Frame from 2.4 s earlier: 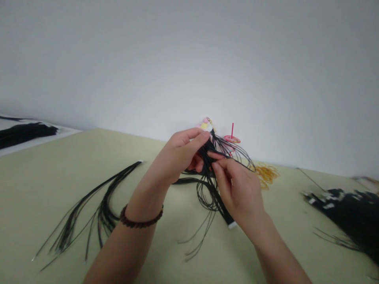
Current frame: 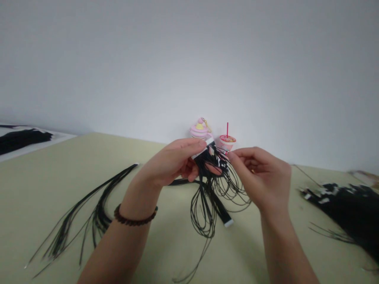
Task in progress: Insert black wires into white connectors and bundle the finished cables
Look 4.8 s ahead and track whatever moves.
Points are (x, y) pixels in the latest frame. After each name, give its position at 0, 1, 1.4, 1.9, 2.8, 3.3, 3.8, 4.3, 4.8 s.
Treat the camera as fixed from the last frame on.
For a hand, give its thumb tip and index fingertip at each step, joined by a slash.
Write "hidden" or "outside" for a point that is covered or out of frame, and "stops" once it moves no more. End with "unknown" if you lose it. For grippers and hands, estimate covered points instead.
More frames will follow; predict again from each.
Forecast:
black wire harness with white connectors: (210, 168) (211, 170) (212, 169) (212, 169) (201, 159) stops
left hand: (211, 145)/(211, 159) (215, 149)/(216, 161) (214, 147)/(215, 160) (215, 147)/(215, 161) (197, 135)/(198, 145) (200, 134)/(199, 144) (200, 134)/(199, 144) (200, 134)/(200, 145) (196, 133)/(197, 143)
right hand: (233, 154)/(231, 158) (225, 160)/(225, 168) (226, 158)/(224, 166) (226, 157)/(224, 166) (257, 160)/(255, 156) (219, 159)/(221, 143) (215, 165)/(211, 158) (217, 168)/(215, 156) (221, 167)/(215, 155)

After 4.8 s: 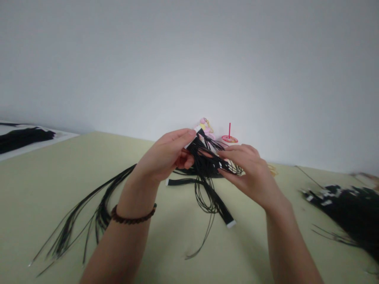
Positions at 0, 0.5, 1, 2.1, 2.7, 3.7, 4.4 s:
black wire harness with white connectors: (205, 159) (207, 159) (204, 158) (207, 159) (201, 158) (208, 167) (209, 166)
left hand: (199, 134)/(200, 144) (205, 135)/(205, 148) (199, 130)/(200, 140) (202, 140)/(201, 149) (188, 128)/(199, 140) (208, 142)/(211, 154) (209, 142)/(212, 157)
right hand: (223, 168)/(218, 156) (231, 161)/(228, 158) (239, 168)/(234, 166) (209, 171)/(206, 176) (246, 186)/(241, 185) (245, 165)/(243, 174) (236, 168)/(235, 179)

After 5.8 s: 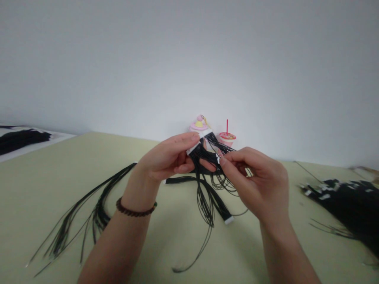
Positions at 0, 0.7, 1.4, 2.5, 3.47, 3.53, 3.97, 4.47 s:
black wire harness with white connectors: (206, 163) (206, 163) (207, 164) (203, 156) stops
left hand: (204, 139)/(208, 152) (206, 140)/(209, 154) (208, 140)/(210, 152) (197, 130)/(199, 141) (198, 132)/(197, 139) (198, 133)/(197, 139) (197, 130)/(197, 138) (200, 131)/(201, 141)
right hand: (224, 160)/(223, 167) (224, 158)/(222, 165) (223, 156)/(221, 164) (251, 155)/(255, 145) (212, 164)/(211, 170) (214, 164)/(213, 170) (230, 169)/(226, 168) unknown

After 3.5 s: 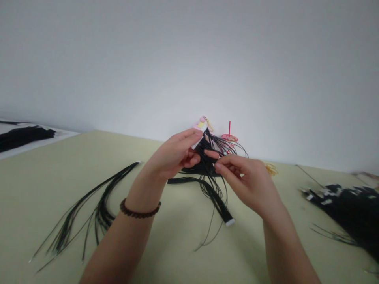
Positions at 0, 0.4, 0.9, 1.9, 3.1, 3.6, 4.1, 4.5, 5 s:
black wire harness with white connectors: (207, 158) (207, 156) (207, 157) (213, 167) stops
left hand: (203, 134)/(203, 141) (202, 132)/(203, 139) (205, 133)/(206, 143) (216, 143)/(213, 155) (218, 144)/(217, 158) stops
right hand: (218, 165)/(217, 171) (235, 172)/(231, 171) unknown

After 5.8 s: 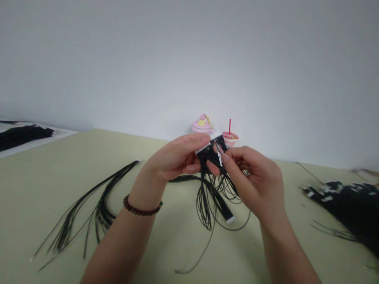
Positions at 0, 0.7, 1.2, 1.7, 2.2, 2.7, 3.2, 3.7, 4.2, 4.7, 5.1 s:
black wire harness with white connectors: (211, 166) (213, 165) (214, 167) (214, 168) (214, 168) (215, 169) stops
left hand: (216, 138)/(219, 154) (217, 139)/(217, 155) (220, 143)/(218, 157) (221, 144)/(218, 156) (220, 143)/(217, 156) (221, 146)/(217, 158) (223, 147)/(218, 158) (224, 146)/(220, 159) (224, 144)/(223, 159) stops
right hand: (226, 158)/(222, 163) (230, 157)/(226, 164) (226, 156)/(223, 162) (225, 158)/(222, 164) (226, 157)/(222, 163) (226, 158)/(223, 165) (226, 159)/(223, 167) (229, 155)/(228, 163) (229, 155)/(226, 160) (230, 154)/(228, 159) (231, 154)/(229, 158)

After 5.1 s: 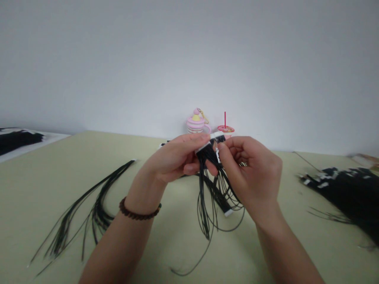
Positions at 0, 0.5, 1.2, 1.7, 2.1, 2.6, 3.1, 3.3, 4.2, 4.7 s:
black wire harness with white connectors: (210, 165) (211, 165) (199, 151) (196, 144) (195, 145) (195, 145) (194, 143) (196, 149) (196, 157) (197, 156)
left hand: (216, 138)/(217, 155) (218, 141)/(214, 157) (195, 125)/(197, 137) (183, 117)/(187, 126) (190, 121)/(193, 127) (190, 121)/(194, 129) (186, 119)/(190, 127) (190, 121)/(192, 134) (195, 129)/(195, 143) (197, 129)/(196, 143)
right hand: (224, 147)/(221, 151) (223, 148)/(221, 153) (253, 149)/(245, 138) (236, 140)/(237, 138) (206, 154)/(204, 155) (212, 154)/(209, 150) (371, 111)/(349, 128) (342, 109)/(344, 114) (218, 158)/(216, 167) (218, 159)/(215, 166)

